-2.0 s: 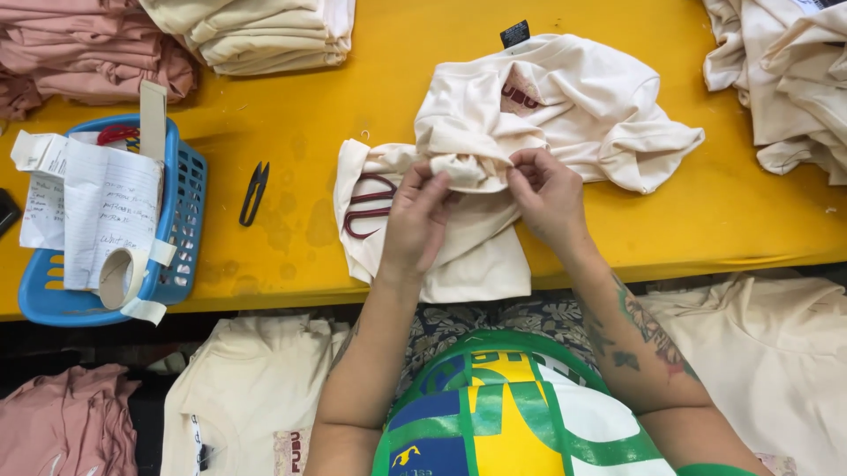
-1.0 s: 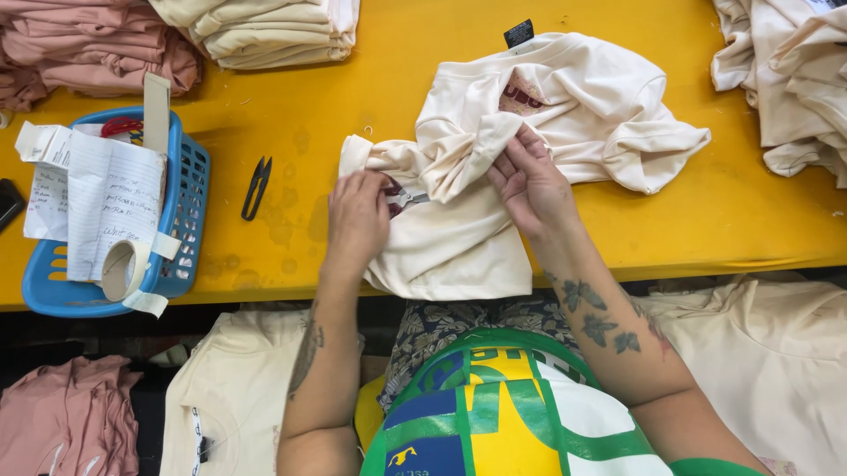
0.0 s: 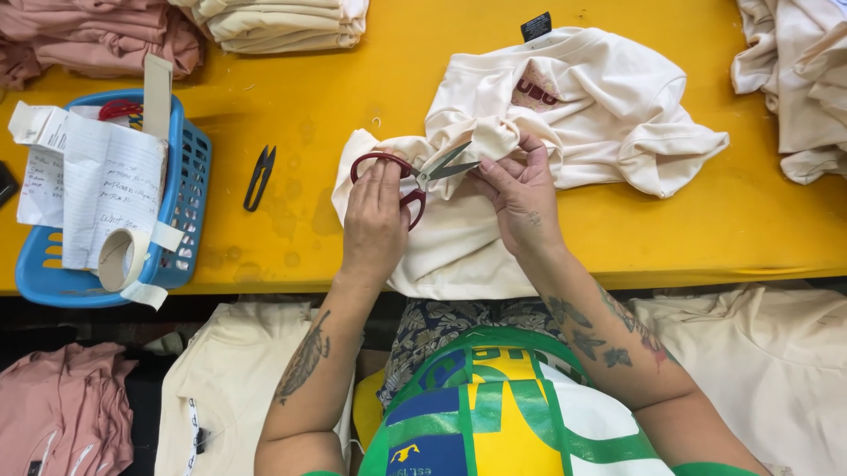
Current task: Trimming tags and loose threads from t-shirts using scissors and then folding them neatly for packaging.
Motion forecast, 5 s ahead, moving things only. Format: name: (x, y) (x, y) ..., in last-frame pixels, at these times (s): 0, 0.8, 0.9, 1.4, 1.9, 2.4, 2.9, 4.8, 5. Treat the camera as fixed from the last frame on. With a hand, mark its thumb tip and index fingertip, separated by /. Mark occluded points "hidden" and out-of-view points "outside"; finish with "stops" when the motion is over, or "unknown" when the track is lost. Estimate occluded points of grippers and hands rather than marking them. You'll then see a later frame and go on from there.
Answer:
cream FUBU t-shirt: (527, 143) (533, 145) (531, 145) (531, 145) (531, 144) (528, 147) (529, 148) outside (517, 100)
red-handled scissors: (416, 178) (425, 180) (426, 180) (425, 179) (418, 173) (427, 187) (440, 191) (253, 133) (253, 133)
left hand: (397, 204)/(396, 162) (403, 205)/(406, 161) (405, 203)/(408, 160) (401, 194)/(409, 160) (395, 182)/(407, 148) (411, 213)/(417, 169) (419, 219)/(426, 178) outside (343, 128)/(334, 132)
right hand: (485, 161)/(512, 137) (493, 156)/(524, 125) (492, 159)/(523, 125) (496, 155)/(517, 111) (501, 149)/(522, 103) (507, 147)/(525, 108) (510, 146)/(532, 114) (825, 23)/(835, 50) (696, 118)/(702, 131)

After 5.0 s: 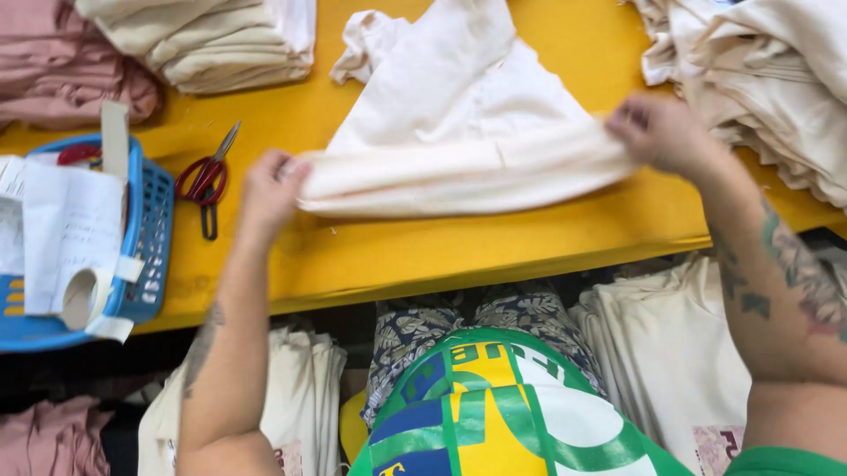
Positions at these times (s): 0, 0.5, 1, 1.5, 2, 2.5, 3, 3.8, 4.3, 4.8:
cream FUBU t-shirt: (457, 119) (455, 123) (452, 121) (451, 120) (453, 126) (452, 126) (461, 176) (486, 230) (508, 153) (445, 206)
left hand: (300, 160)/(292, 165) (431, 243)/(438, 235) (423, 227)/(432, 210) (400, 229)/(404, 206) (327, 202)/(330, 190) (361, 220)/(365, 209) (395, 295)/(410, 289) (305, 183)/(361, 172) (166, 96)/(131, 15) (552, 189)/(586, 153)
right hand: (616, 120)/(624, 131) (497, 146)/(500, 143) (500, 125)/(492, 148) (485, 136)/(482, 146) (426, 218)/(430, 211) (438, 195)/(436, 198) (487, 330)/(491, 331) (637, 126)/(580, 115) outside/(844, 59) (527, 191)/(517, 201)

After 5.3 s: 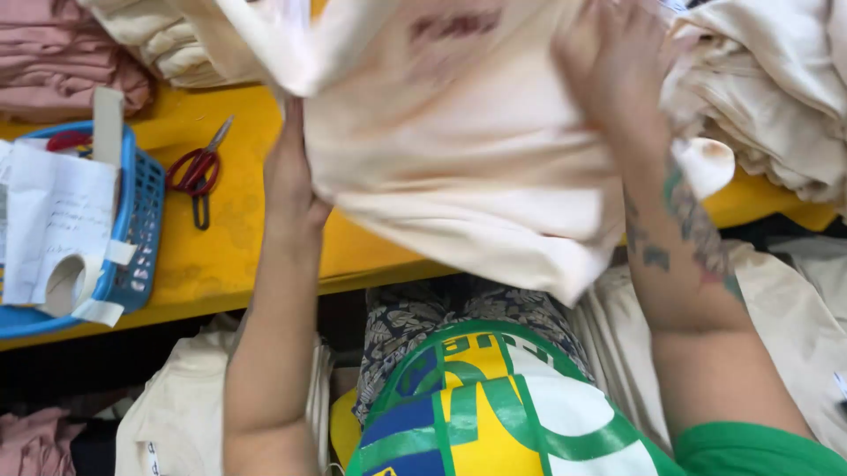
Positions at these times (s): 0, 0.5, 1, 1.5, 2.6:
cream FUBU t-shirt: (457, 132) (449, 227) (470, 229) (461, 227) (451, 227)
left hand: (336, 139)/(340, 120) (307, 209)/(297, 198) (483, 160)/(480, 139) (480, 174)/(486, 170) (511, 201)/(512, 200)

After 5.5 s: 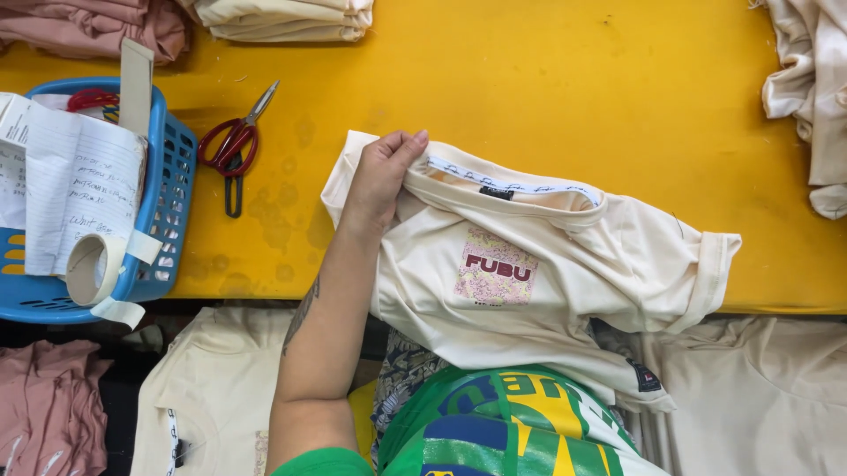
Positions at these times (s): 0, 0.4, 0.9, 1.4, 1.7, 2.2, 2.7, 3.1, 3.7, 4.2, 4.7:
cream FUBU t-shirt: (523, 264) (516, 281) (526, 290) (528, 295) (534, 303) (526, 269) (531, 271) (535, 257) (546, 262) stops
black thread snips: (233, 189) (233, 189) (233, 189) (233, 189) (233, 189) (233, 189) (305, 202) (378, 215) (486, 271) (427, 239) (492, 241)
left hand: (426, 133)/(423, 151) (424, 175)/(417, 198) (350, 195)/(362, 210) (364, 210)/(376, 222) (436, 229)/(439, 241) (522, 148)/(536, 134) (252, 182)/(227, 165) (369, 227)/(371, 197) (488, 240)/(488, 230) (470, 239)/(472, 234) (481, 242)/(485, 205)
right hand: (683, 471)/(674, 458) (647, 253)/(659, 230) (581, 204)/(586, 198) (588, 210)/(600, 191) (450, 263)/(450, 237) (518, 207)/(515, 195) (514, 201)/(503, 198) (514, 200)/(503, 197) (495, 223)/(493, 225) (490, 221)/(483, 222) (502, 211)/(485, 207)

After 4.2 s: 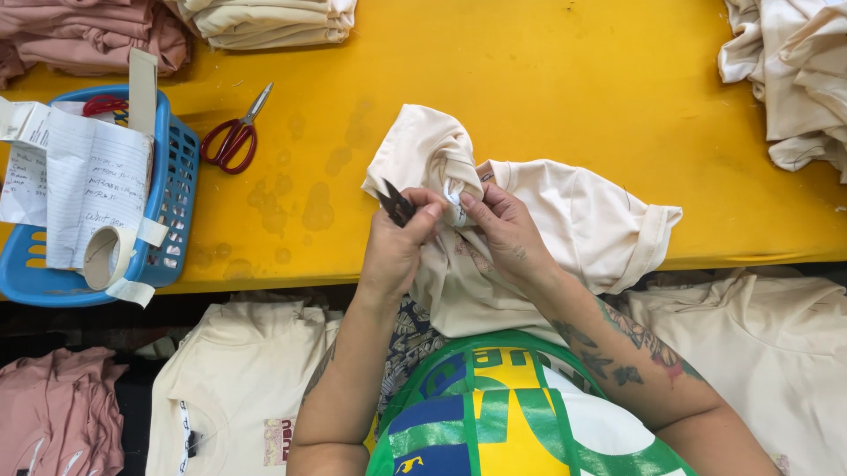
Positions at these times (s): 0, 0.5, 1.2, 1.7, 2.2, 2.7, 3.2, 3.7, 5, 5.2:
black thread snips: (394, 202) (453, 201) (457, 200) (448, 192) (464, 201) (426, 227) (448, 249) (433, 242) (460, 209) (464, 205)
left hand: (442, 210)/(444, 206) (452, 212)/(453, 177) (453, 210)/(457, 180) (449, 206)/(456, 176) (458, 211)/(461, 181) (455, 213)/(445, 196) (451, 219)/(455, 213) (451, 218)/(452, 208) (453, 216)/(452, 181) (457, 215)/(460, 183)
right hand: (461, 194)/(455, 197) (472, 184)/(457, 183) (473, 184)/(457, 185) (468, 189)/(451, 187) (472, 191)/(454, 192) (466, 195)/(453, 191) (462, 202)/(463, 208) (458, 202)/(458, 206) (475, 183)/(457, 186) (478, 185)/(456, 188)

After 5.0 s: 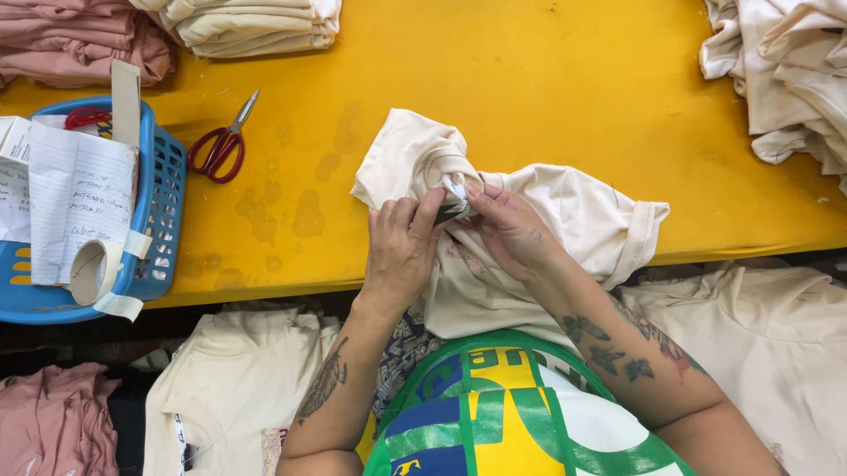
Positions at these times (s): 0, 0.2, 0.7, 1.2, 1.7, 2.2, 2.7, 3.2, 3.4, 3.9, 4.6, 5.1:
black thread snips: (450, 212) (454, 207) (456, 209) (455, 211) (442, 211) (443, 230) (431, 224) (447, 233) (454, 234) (444, 220) (458, 215) (454, 215)
left hand: (444, 219)/(442, 184) (448, 217)/(450, 185) (451, 219)/(453, 190) (450, 219)/(452, 191) (444, 212)/(448, 188) (473, 216)/(474, 197) (452, 207)/(457, 207) (464, 210)/(464, 202) (459, 210)/(461, 207) (464, 234)/(457, 198) (461, 227)/(457, 195) (456, 226)/(452, 192)
right hand: (464, 185)/(446, 188) (468, 186)/(447, 190) (465, 186)/(444, 192) (463, 189)/(445, 197) (467, 190)/(447, 194) (488, 200)/(476, 194) (491, 198)/(492, 192) (479, 212)/(489, 186) (475, 212)/(485, 188) (481, 200)/(490, 182) (474, 208)/(472, 187) (475, 207)/(473, 188)

